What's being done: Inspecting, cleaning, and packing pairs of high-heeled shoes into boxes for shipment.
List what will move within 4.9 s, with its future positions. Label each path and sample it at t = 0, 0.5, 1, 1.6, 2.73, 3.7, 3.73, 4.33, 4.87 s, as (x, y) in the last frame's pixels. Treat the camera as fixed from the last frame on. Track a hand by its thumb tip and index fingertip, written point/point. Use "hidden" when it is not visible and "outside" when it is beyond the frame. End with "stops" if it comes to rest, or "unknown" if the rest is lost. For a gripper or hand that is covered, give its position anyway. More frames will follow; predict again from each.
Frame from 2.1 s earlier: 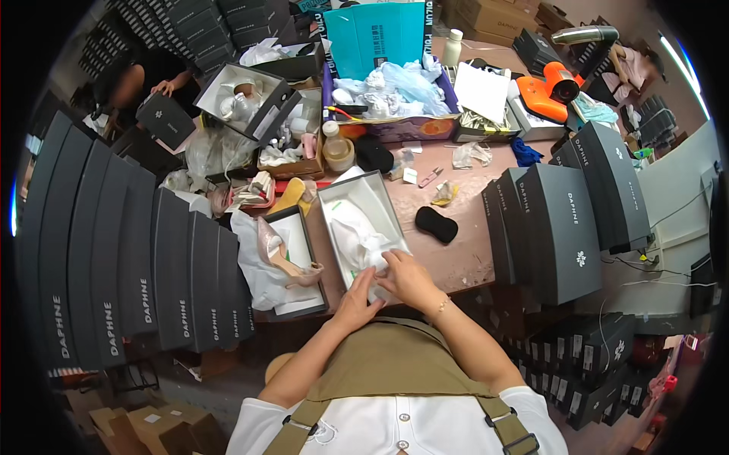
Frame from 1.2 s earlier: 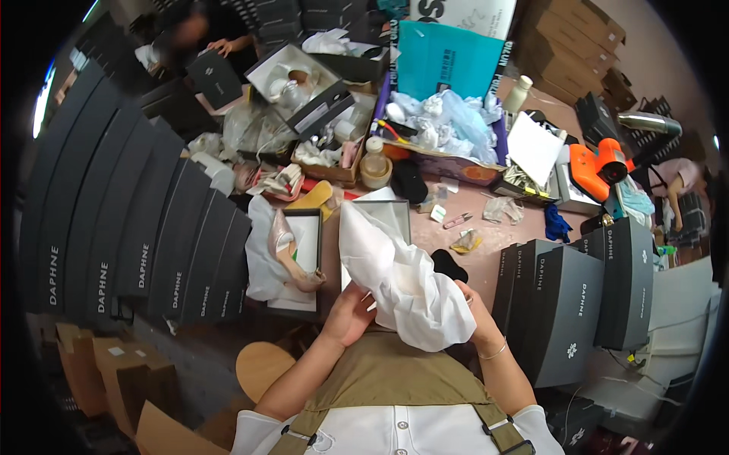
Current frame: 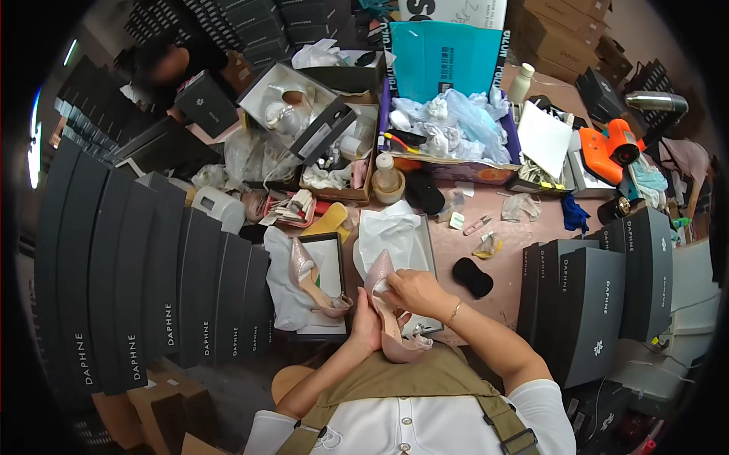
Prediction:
pink glitter high-heeled shoe: (390, 309) (379, 297) (377, 304) (390, 300) (391, 312) (389, 311) (386, 310) (382, 314) (397, 310)
crumpled white tissue stuffing: (383, 287) (407, 255) (400, 258) (400, 258) (400, 258) (400, 258) (400, 258) (397, 252) (389, 288)
white toe insert: hidden (375, 278) (371, 288) (410, 259) (410, 259) (384, 291) (379, 291) (381, 298) hidden
left hand: (354, 284)/(389, 283) (351, 278)/(389, 277) (343, 291)/(373, 287) (356, 288)/(386, 279) (370, 262)/(381, 257) (366, 283)/(393, 285) (367, 283)/(393, 286) (380, 300)/(385, 297) (381, 292)/(394, 289)
right hand: (388, 297)/(397, 284) (404, 269)/(408, 262) (399, 305)/(398, 298) (372, 307)/(379, 293) (370, 320)/(379, 303) (393, 312)/(397, 308) (391, 311)/(395, 307) (398, 267)/(400, 251) (394, 301)/(397, 278)

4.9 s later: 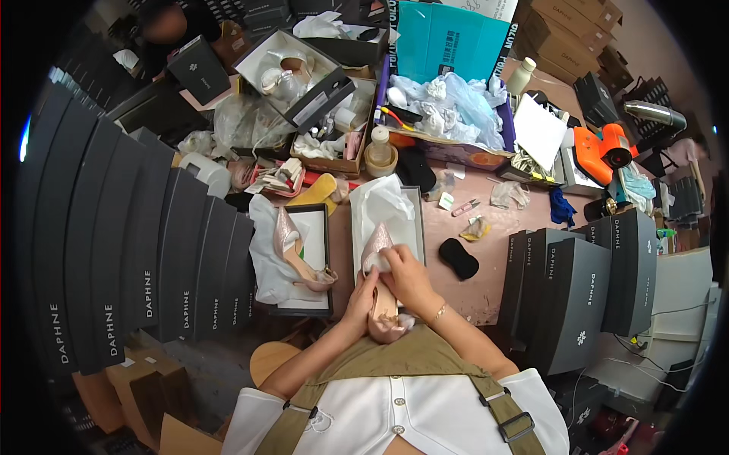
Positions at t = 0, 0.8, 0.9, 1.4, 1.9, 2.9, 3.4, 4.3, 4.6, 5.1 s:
pink glitter high-heeled shoe: (382, 287) (386, 277) (390, 273) (423, 242) (401, 259) (379, 226) stops
pink glitter high-heeled shoe: (298, 253) (294, 257) (296, 255) (335, 254) (358, 272) (380, 240) (383, 254) (376, 272) (356, 295) (391, 251)
white fabric shoe bag: (271, 253) (271, 253) (271, 253) (271, 253) (271, 253) (271, 253) (271, 253) (271, 253) (271, 253) (280, 264)
black polishing sponge: (458, 258) (458, 258) (458, 258) (458, 258) (458, 258) (448, 255) (394, 223) (421, 235) (452, 225) (452, 225)
left hand: (367, 267)/(380, 265) (300, 279)/(306, 268) (303, 279)/(310, 267) (346, 265)/(363, 247) (351, 274)/(382, 254) (370, 238)/(376, 230) (394, 254)/(391, 242) (375, 301)/(365, 287) (381, 309)/(380, 302) (274, 208)/(269, 197)
right hand: (380, 277)/(384, 252) (388, 264)/(381, 243) (390, 281)/(381, 268) (424, 256)/(414, 253) (418, 251)/(394, 256) (450, 269)/(453, 252) (413, 242)/(397, 221) (426, 253)/(419, 230) (404, 298)/(397, 277) (423, 301)/(407, 283)

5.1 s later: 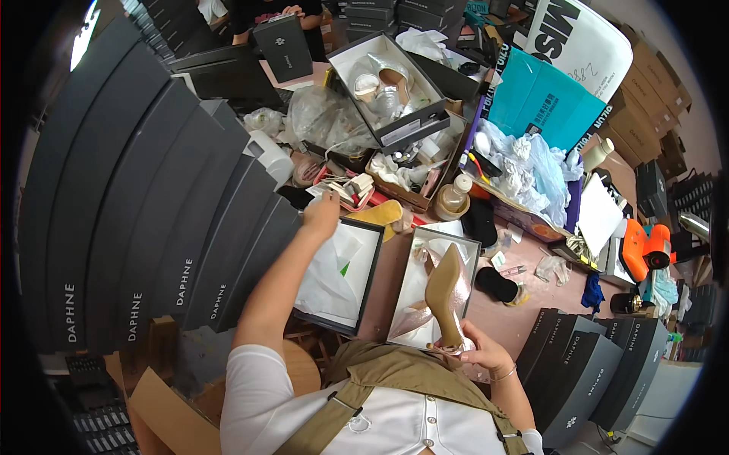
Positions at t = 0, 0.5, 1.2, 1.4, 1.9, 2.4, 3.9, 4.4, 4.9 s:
pink glitter high-heeled shoe: (419, 307) (419, 307) (419, 307) (419, 307) (419, 307) (419, 307) (444, 341) (460, 346) (500, 350)
pink glitter high-heeled shoe: (448, 301) (476, 299) (452, 348) (446, 343) (474, 360) (504, 364) hidden hidden hidden
white fabric shoe bag: (433, 253) (433, 253) (433, 253) (433, 253) (433, 253) (433, 253) (433, 253) (451, 276) (469, 227)
white fabric shoe bag: (325, 271) (399, 244) (425, 291) (438, 290) (473, 318) (513, 354) (519, 344) stops
left hand: (336, 213)/(334, 200) (360, 238)/(352, 239) (364, 300)/(370, 285) (389, 280)/(393, 271) (458, 372)/(481, 365) (453, 402)/(480, 388) (423, 333)/(460, 340) (463, 246)/(463, 239) (434, 237)/(429, 234)
right hand: (459, 355)/(448, 332) (500, 353)/(464, 309) (469, 362)/(453, 340) (477, 370)/(451, 345) (489, 381)/(473, 361) (496, 353)/(503, 338) (487, 376)/(468, 346) (479, 399)/(464, 364) (506, 435)/(503, 375)

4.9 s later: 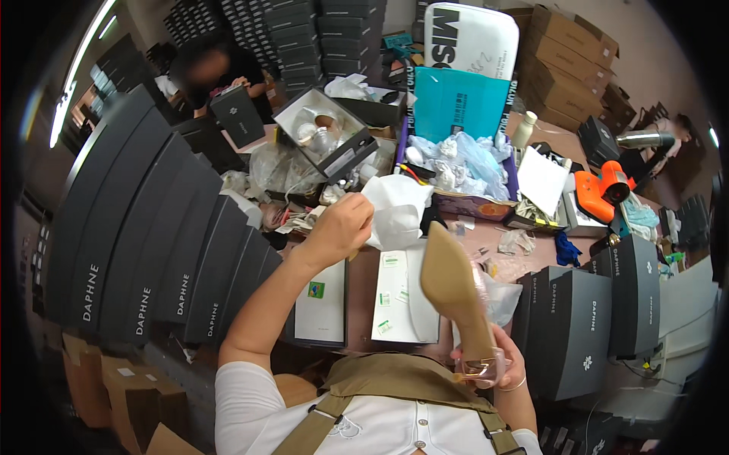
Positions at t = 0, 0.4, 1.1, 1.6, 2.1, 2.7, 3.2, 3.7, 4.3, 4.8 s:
pink glitter high-heeled shoe: (465, 307) (432, 306) (440, 292) (460, 323) (360, 255) (469, 328) (475, 316) hidden hidden hidden
white fabric shoe bag: (394, 210) (400, 262) (432, 273) (456, 307) (358, 247) (475, 315) (480, 310) (436, 302) (392, 293) (387, 285)
white shoebox divider sheet: (399, 296) (399, 296) (399, 296) (399, 296) (399, 296) (399, 296) (398, 275) (399, 281) (404, 287) (404, 287)
left hand: (367, 224)/(361, 221) (358, 253)/(362, 242) (437, 342)/(456, 330) (438, 387)/(451, 374) (362, 272)/(365, 263) (427, 340)/(437, 326) (407, 287)/(414, 285) (405, 299)/(411, 295) (320, 190)/(314, 188) (310, 157)/(317, 164)
right hand: (503, 382)/(473, 325) (453, 337)/(437, 300) (444, 321)/(438, 302) (458, 309)/(445, 293) (413, 349)/(406, 332) (484, 317)/(477, 309) (464, 327)/(467, 314) (402, 347)/(408, 329) (400, 339)/(406, 318) (396, 341)/(403, 328)

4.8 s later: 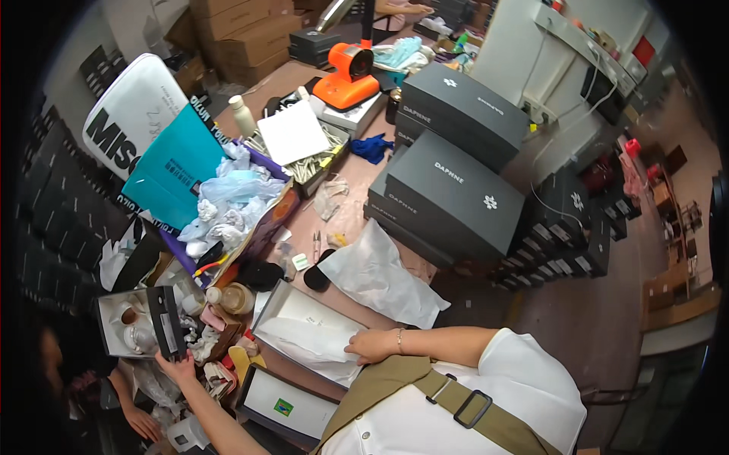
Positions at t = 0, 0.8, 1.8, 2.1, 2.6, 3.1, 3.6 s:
open shoebox with silver heels: (141, 323) (348, 232) (639, 294) (643, 302) (651, 275) (643, 231) (627, 181)
left hand: (156, 349)/(165, 344) (332, 354)/(329, 317) (607, 323)/(600, 300) (621, 312)/(611, 299) (633, 267)/(630, 267) (675, 257)/(672, 250) (685, 228)/(685, 222)
right hand: (360, 365)/(351, 352) (489, 341)/(448, 286) (634, 334)/(621, 321) (626, 340)/(621, 335) (642, 312)/(635, 305) (644, 249)/(638, 246) (633, 187)/(626, 187)

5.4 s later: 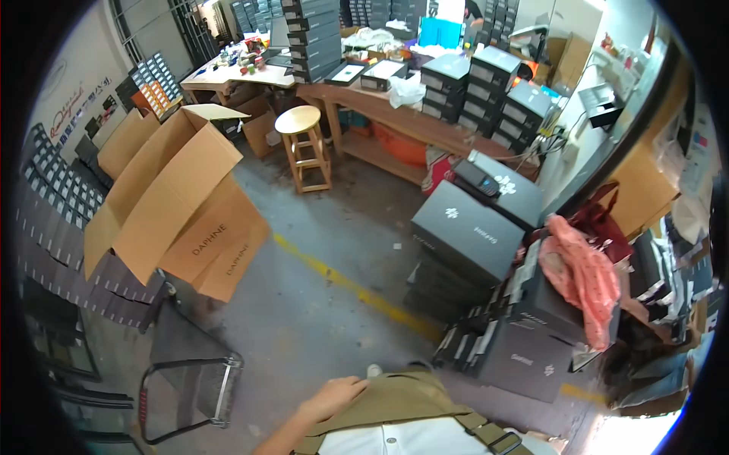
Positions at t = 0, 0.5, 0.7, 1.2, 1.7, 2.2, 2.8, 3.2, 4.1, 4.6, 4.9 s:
white fabric shoe bag: (406, 91) (406, 91) (406, 91) (406, 91) (414, 95) (412, 77) (386, 49) (391, 62) (386, 85) hidden hidden
grey shoebox lid: (345, 74) (345, 74) (345, 74) (345, 74) (345, 74) (345, 74) (345, 74) (345, 74) (347, 79) (384, 71) (379, 81)
white shoebox divider sheet: hidden hidden hidden hidden (380, 45) (389, 71) (384, 49) (384, 49) hidden hidden hidden
left hand: (363, 396)/(365, 383) (328, 240)/(333, 224) (306, 197)/(311, 187) (300, 105)/(304, 101) (362, 71)/(365, 69) (388, 79)/(391, 81) (390, 53)/(396, 62) (387, 56)/(401, 60) (356, 91)/(354, 90) (361, 78)/(362, 75) (362, 83)/(364, 88)
right hand: (475, 384)/(475, 384) (389, 310)/(388, 315) (362, 247)/(363, 253) (360, 132)/(367, 128) (409, 114)/(421, 108) (416, 85)/(421, 83) (384, 39)/(381, 35) (396, 60)/(396, 67) (391, 91)/(400, 92) (392, 75)/(397, 84) (385, 78)/(391, 88)

